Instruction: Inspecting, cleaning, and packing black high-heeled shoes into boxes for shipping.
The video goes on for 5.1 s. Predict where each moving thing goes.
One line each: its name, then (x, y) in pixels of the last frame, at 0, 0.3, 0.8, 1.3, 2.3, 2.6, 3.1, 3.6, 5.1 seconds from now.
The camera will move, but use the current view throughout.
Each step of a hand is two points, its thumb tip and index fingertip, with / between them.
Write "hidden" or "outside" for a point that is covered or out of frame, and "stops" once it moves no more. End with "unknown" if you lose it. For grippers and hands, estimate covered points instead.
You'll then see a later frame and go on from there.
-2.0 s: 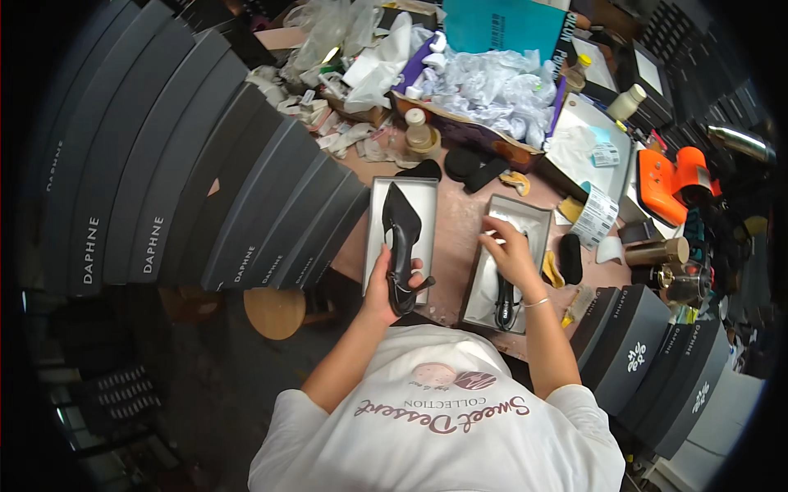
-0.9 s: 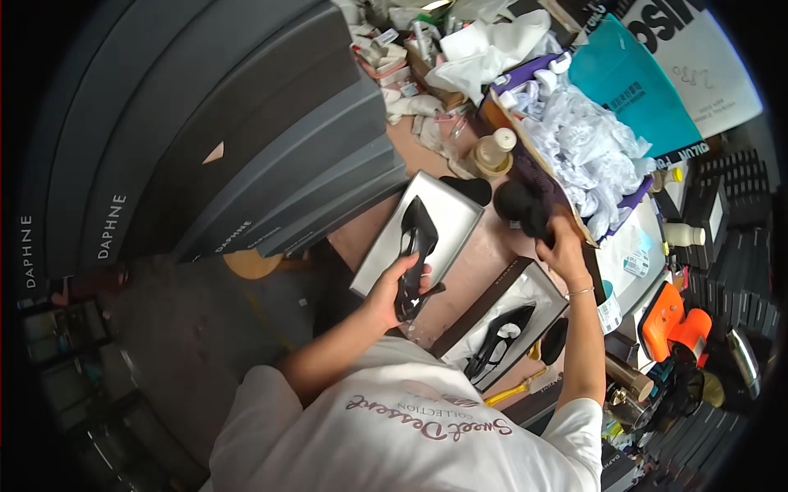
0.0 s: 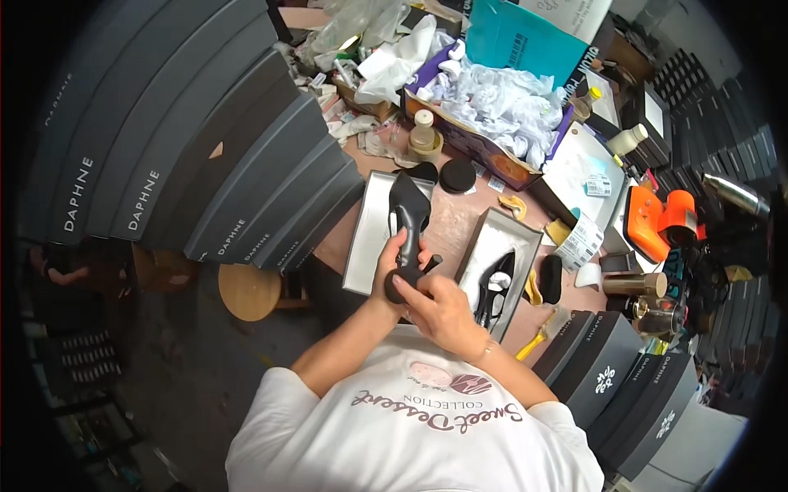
black pointed high-heeled shoe: (409, 231) (399, 236) (404, 250) (408, 281) (400, 216) stops
black pointed high-heeled shoe: (495, 287) (495, 287) (495, 287) (495, 287) (495, 287) (513, 290) (428, 286) (405, 282) (393, 262)
black oblong shoe-polishing sponge: (401, 285) (394, 292) (402, 267) (413, 257) (514, 357) (524, 368) (486, 255) (440, 232) (466, 175)
left hand: (398, 228)/(415, 241) (375, 234)/(404, 245) (384, 261)/(414, 260) (391, 280)/(411, 289) (470, 307)/(493, 306) (501, 293)/(521, 283) (436, 290)/(439, 295) (413, 260)/(419, 272) (365, 243)/(402, 238)
right hand: (424, 309)/(410, 285) (415, 314)/(410, 287) (413, 285)/(400, 258) (417, 271)/(411, 254) (512, 354)/(517, 346) (519, 365)/(525, 355) (493, 274)/(479, 254) (453, 257)/(444, 232) (462, 187)/(462, 177)

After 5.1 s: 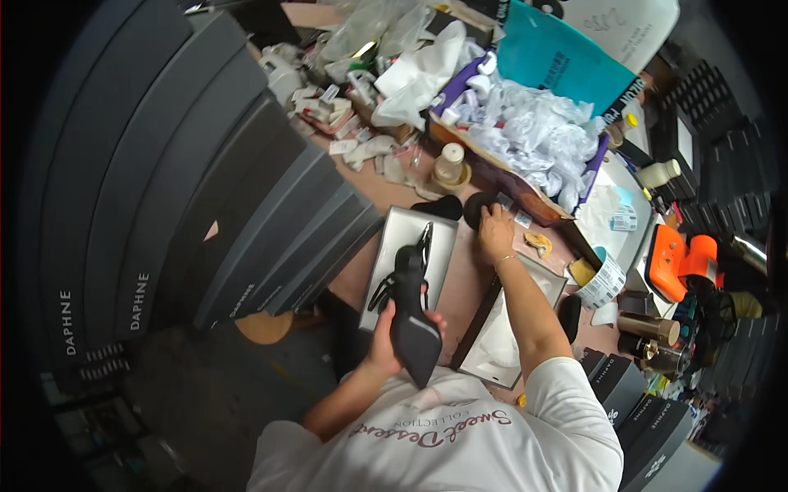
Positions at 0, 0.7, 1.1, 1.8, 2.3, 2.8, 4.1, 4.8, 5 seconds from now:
black pointed high-heeled shoe: (412, 314) (406, 302) (417, 328) (406, 316) (404, 311) (447, 362) (444, 356) (447, 355) (450, 366)
black oblong shoe-polishing sponge: (489, 207) (418, 358) (418, 294) (396, 334) (400, 353) (472, 304) (463, 335) (549, 275) (490, 282)
left hand: (383, 299)/(422, 287) (388, 275)/(416, 270) (392, 295)/(421, 288) (378, 308)/(409, 293) (373, 271)/(408, 267) (422, 346)/(433, 351) (412, 346)/(416, 312) (431, 352)/(431, 328) (426, 353)/(432, 349)
right hand: (483, 216)/(483, 205) (416, 350)/(418, 343) (421, 315)/(422, 305) (411, 338)/(402, 323) (411, 371)/(401, 359) (503, 319)/(484, 308) (449, 363)/(466, 312) (523, 288)/(525, 274) (500, 296)/(494, 284)

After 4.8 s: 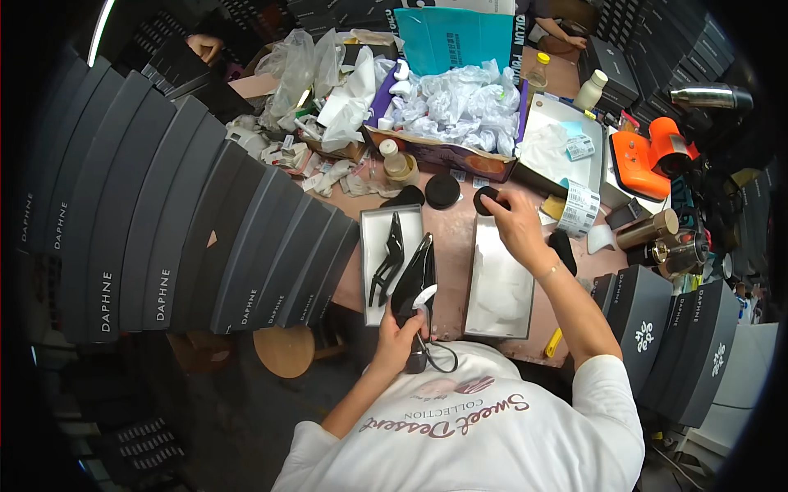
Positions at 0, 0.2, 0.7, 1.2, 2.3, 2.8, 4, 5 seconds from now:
black pointed high-heeled shoe: (389, 258) (389, 258) (389, 258) (389, 258) (402, 257) (415, 264) (441, 304) (418, 300)
black pointed high-heeled shoe: (416, 295) (415, 298) (409, 298) (419, 297) (504, 265) stops
black oblong shoe-polishing sponge: (489, 202) (445, 232) (419, 263) (430, 304) (489, 255) (480, 272) (439, 246) (416, 319)
left hand: (422, 315)/(416, 294) (414, 313)/(420, 311) (395, 314)/(408, 328) (403, 309)/(417, 312) (401, 268)/(386, 259) (422, 258)/(406, 245) (438, 293)/(433, 268) (389, 283)/(419, 280)
right hand: (472, 222)/(467, 209) (461, 241)/(449, 231) (460, 247)/(443, 233) (451, 315)/(436, 298) (489, 257)/(489, 242) (479, 274)/(478, 258) (441, 260)/(437, 243) (422, 327)/(411, 315)

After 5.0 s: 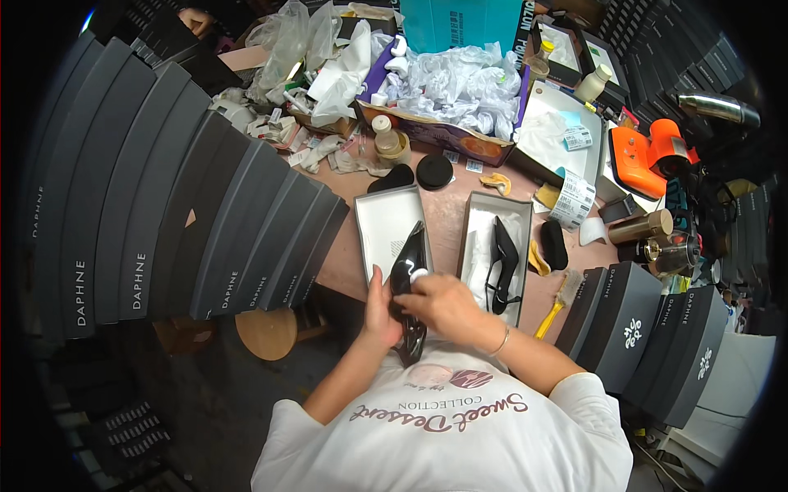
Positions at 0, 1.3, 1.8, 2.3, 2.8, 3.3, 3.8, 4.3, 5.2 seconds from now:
black pointed high-heeled shoe: (410, 285) (405, 249) (399, 257) (416, 260) stops
black pointed high-heeled shoe: (502, 263) (502, 263) (503, 261) (487, 291) (586, 310) (586, 305) (565, 310) stops
black oblong shoe-polishing sponge: (404, 303) (482, 182) stops
white translucent shoe dust bag: (481, 258) (481, 258) (481, 258) (481, 258) (513, 266) (493, 263) (479, 265) (492, 295) (480, 248)
left hand: (378, 264)/(409, 262) (387, 235)/(405, 243) (397, 271)/(387, 261) (460, 281)/(463, 271) (486, 262)/(492, 248) (472, 226)/(461, 224) (464, 238)/(457, 236) (479, 279)/(479, 276) (450, 221)/(437, 215)
right hand: (411, 313)/(400, 300) (499, 238)/(511, 204) (496, 274)/(510, 239) (487, 295)/(489, 269) (528, 347)/(546, 324) (541, 325)/(561, 302) (457, 323)/(481, 287) (490, 287)/(485, 282) (506, 316)/(525, 289)

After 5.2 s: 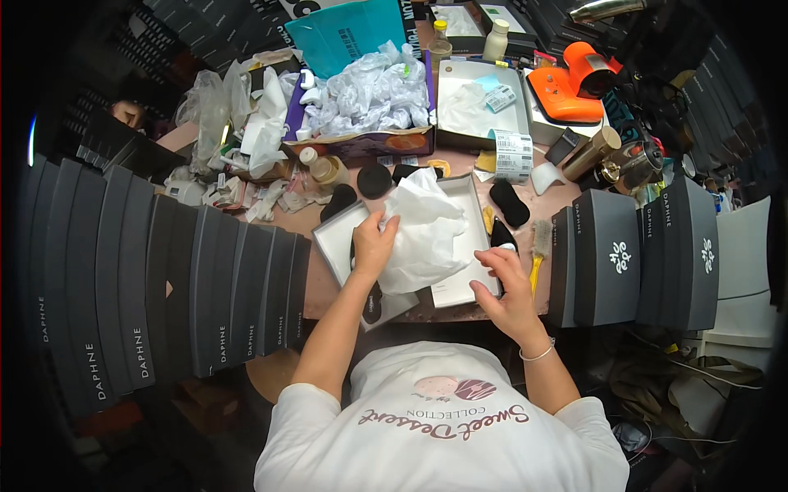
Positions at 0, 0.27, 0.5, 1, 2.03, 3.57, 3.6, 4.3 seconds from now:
black pointed high-heeled shoe: (502, 242) (502, 242) (502, 242) (502, 242) (502, 242) (502, 242) (502, 242) (468, 282)
white translucent shoe dust bag: (421, 231) (436, 237) (430, 251) (417, 228) (418, 171) (417, 216) (420, 217) (441, 216)
left hand: (398, 219)/(386, 218) (415, 232)/(407, 231) (408, 234)/(409, 235) (384, 212)/(362, 199) (394, 215)/(385, 184) (373, 246)/(381, 229) (378, 252)/(388, 238) (423, 241)/(423, 228)
right hand: (473, 286)/(480, 254) (423, 273)/(430, 261) (439, 281)/(443, 280) (470, 304)/(491, 251) (393, 206)/(391, 196) (510, 261)/(516, 230) (517, 278)/(525, 242) (490, 320)/(476, 286)

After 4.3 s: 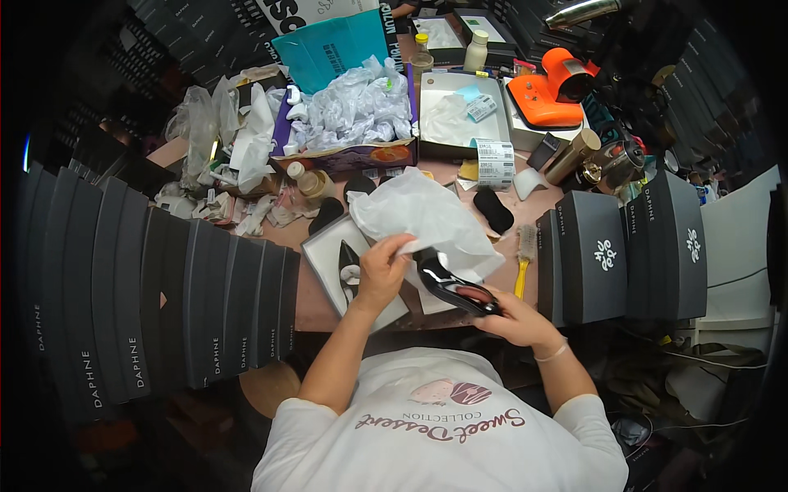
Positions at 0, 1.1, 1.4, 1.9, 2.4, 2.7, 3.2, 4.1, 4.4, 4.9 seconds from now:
black pointed high-heeled shoe: (453, 284) (435, 239) (447, 232) (444, 228) (421, 216) (343, 221) (534, 277) hidden hidden hidden
white translucent shoe dust bag: (425, 224) (443, 250) (448, 246) (435, 237) (437, 244) (363, 242) (533, 278) (422, 272) stops
white translucent shoe dust bag: hidden hidden hidden hidden hidden (444, 249) (447, 253) (373, 290) (324, 365) (321, 327)
left hand: (409, 249)/(408, 236) (442, 313)/(453, 292) (463, 336)/(453, 287) (391, 277)/(402, 262) (407, 283)/(411, 264) (347, 253)/(344, 242) (433, 265)/(447, 248) (357, 320)/(337, 301) (311, 353)/(315, 344) (301, 327)/(297, 334)
right hand: (478, 323)/(462, 291) (475, 245)/(455, 233) (455, 259)/(451, 234) (438, 270)/(452, 241) (422, 244)/(442, 211) (430, 302)/(407, 288) (532, 286)/(534, 271) (385, 253)/(377, 245) (360, 357)/(331, 357) (371, 302)/(367, 265)

